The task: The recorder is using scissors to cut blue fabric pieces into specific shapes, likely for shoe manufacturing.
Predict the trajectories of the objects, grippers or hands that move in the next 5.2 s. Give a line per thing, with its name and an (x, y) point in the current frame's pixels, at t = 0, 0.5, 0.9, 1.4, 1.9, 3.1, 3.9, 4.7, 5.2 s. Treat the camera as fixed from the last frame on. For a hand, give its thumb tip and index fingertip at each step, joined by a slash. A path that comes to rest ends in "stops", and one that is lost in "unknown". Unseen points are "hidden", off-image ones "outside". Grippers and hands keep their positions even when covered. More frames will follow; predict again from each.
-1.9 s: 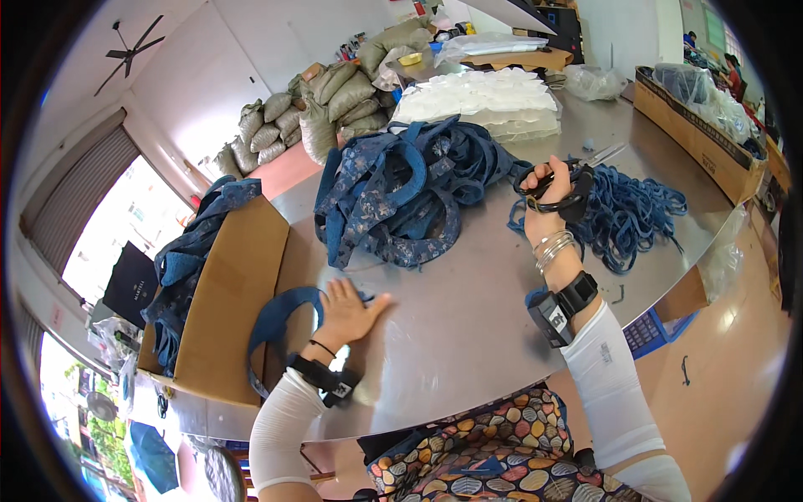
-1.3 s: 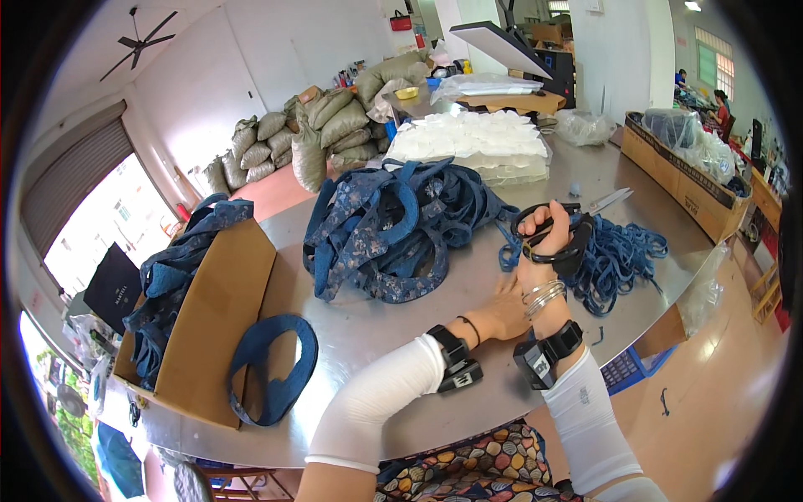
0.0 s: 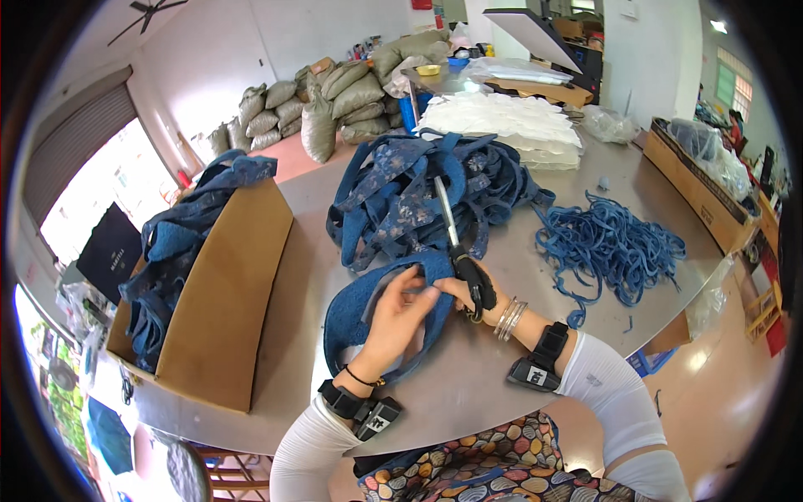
black-handled scissors: (458, 254) (476, 245) (470, 268) (506, 228) (479, 257) (442, 294) (434, 312) (444, 309) (438, 324)
blue floral fabric shoe upper: (370, 307) (383, 303) (389, 301) (392, 298) (412, 287) (356, 305) (341, 302) (339, 296) (334, 304)
left hand: (433, 295)/(423, 273) (412, 288)/(419, 266) (421, 295)/(425, 269) (395, 292)/(429, 290) (434, 312)/(433, 282) (354, 277)/(348, 253) (388, 299)/(379, 273) (377, 290)/(379, 275) (376, 292)/(368, 278)
right hand: (437, 281)/(449, 279) (463, 262)/(460, 280) (441, 300)/(446, 290) (481, 238)/(479, 250) (442, 293)/(455, 278) (453, 338)/(456, 332) (457, 360)/(456, 350) (461, 346)/(458, 345) (466, 350)/(443, 348)

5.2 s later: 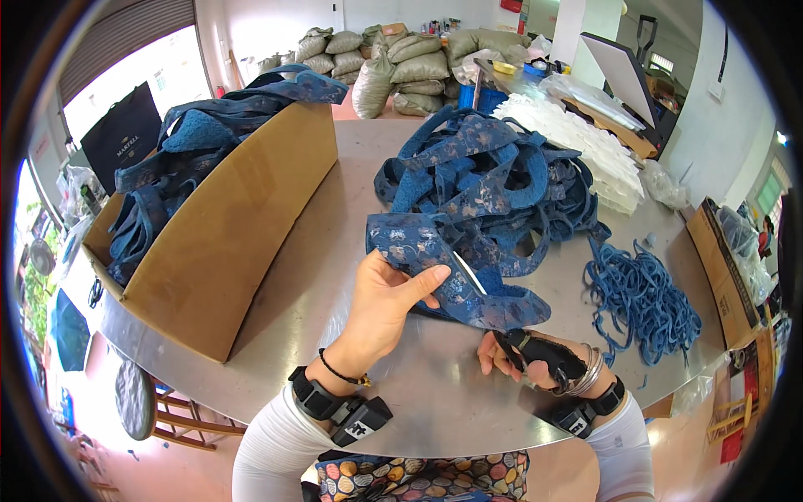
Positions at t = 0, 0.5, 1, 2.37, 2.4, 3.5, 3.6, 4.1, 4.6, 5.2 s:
black-handled scissors: (498, 329) (494, 326) (493, 324) (500, 331) (502, 330) (492, 312) (493, 312) (491, 310) (493, 310) (481, 305)
blue floral fabric shoe upper: (449, 279) (446, 276) (447, 275) (453, 282) (451, 282) (453, 287) (454, 287) (456, 289) (457, 291) (445, 297)
left hand: (443, 272)/(436, 252) (442, 270)/(430, 249) (439, 266)/(427, 249) (454, 271)/(443, 233) (451, 264)/(442, 231) (445, 275)/(442, 250) (445, 277)/(442, 251) unknown
right hand: (533, 369)/(486, 356) (517, 379)/(487, 360) (499, 378)/(498, 360) (506, 369)/(494, 349) (510, 368)/(495, 350) (513, 388)/(504, 366) (511, 388)/(508, 367) (521, 385)/(505, 370) (497, 374)/(497, 355) (524, 385)/(513, 370)

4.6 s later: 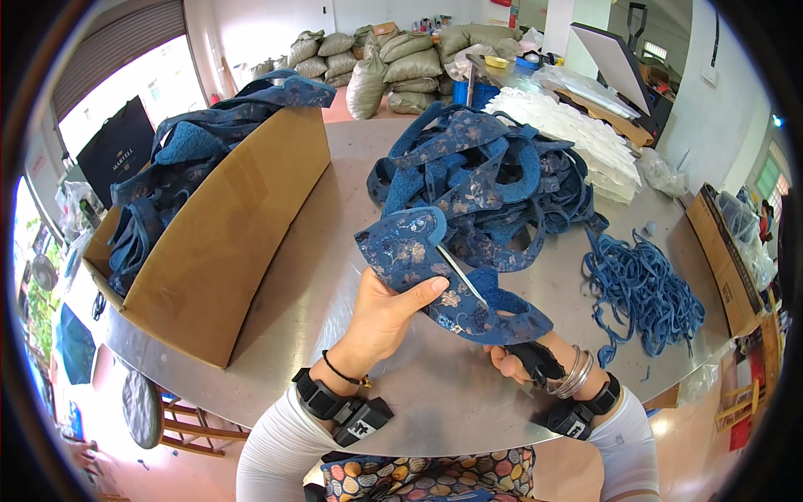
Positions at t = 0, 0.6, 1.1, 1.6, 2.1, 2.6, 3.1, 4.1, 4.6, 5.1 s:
black-handled scissors: (487, 306) (474, 302) (471, 298) (500, 294) (508, 307) (493, 295) (484, 299) stops
blue floral fabric shoe upper: (448, 289) (436, 295) (435, 295) (444, 285) (459, 318) (460, 312) (468, 313) (473, 319) (478, 319) (480, 316)
left hand: (440, 278)/(436, 250) (412, 260)/(410, 241) (410, 257)/(408, 239) (419, 246)/(424, 261) (450, 310)/(430, 327) (437, 279)/(421, 286) (437, 272)/(436, 273) (451, 293)/(442, 291) (453, 289)/(440, 292) (462, 286)/(451, 293)
right hand: (492, 371)/(493, 352) (519, 383)/(510, 367) (504, 386)/(492, 355) (507, 365)/(502, 347) (535, 343)/(514, 356) (521, 360)/(514, 361) (527, 382)/(494, 363) (534, 381)/(489, 357) (504, 382)/(489, 359) (529, 392)/(512, 374)

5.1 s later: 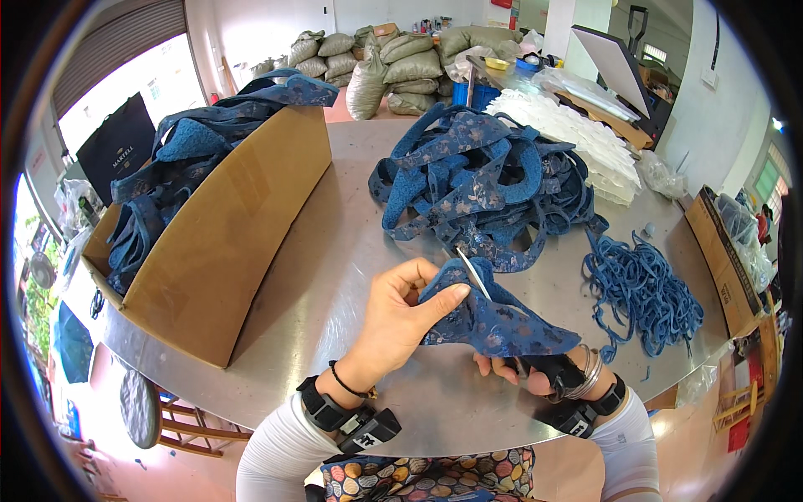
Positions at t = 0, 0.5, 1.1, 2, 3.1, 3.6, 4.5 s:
black-handled scissors: (489, 299) (487, 289) (481, 284) (480, 301) (518, 334) (515, 281) (527, 259)
blue floral fabric shoe upper: (483, 316) (485, 309) (481, 304) (461, 316) (457, 304) (466, 290) (437, 276)
left hand: (465, 286)/(453, 294) (464, 286)/(457, 294) (459, 278)/(448, 289) (441, 298)/(434, 295) (428, 284)/(420, 286) (480, 325)/(476, 309) (430, 249)/(442, 242)
right hand: (532, 391)/(514, 374) (531, 386)/(510, 377) (526, 378)/(495, 342) (519, 383)/(496, 340) (521, 377)/(532, 336) (492, 312)/(496, 296) (503, 272)/(506, 274)

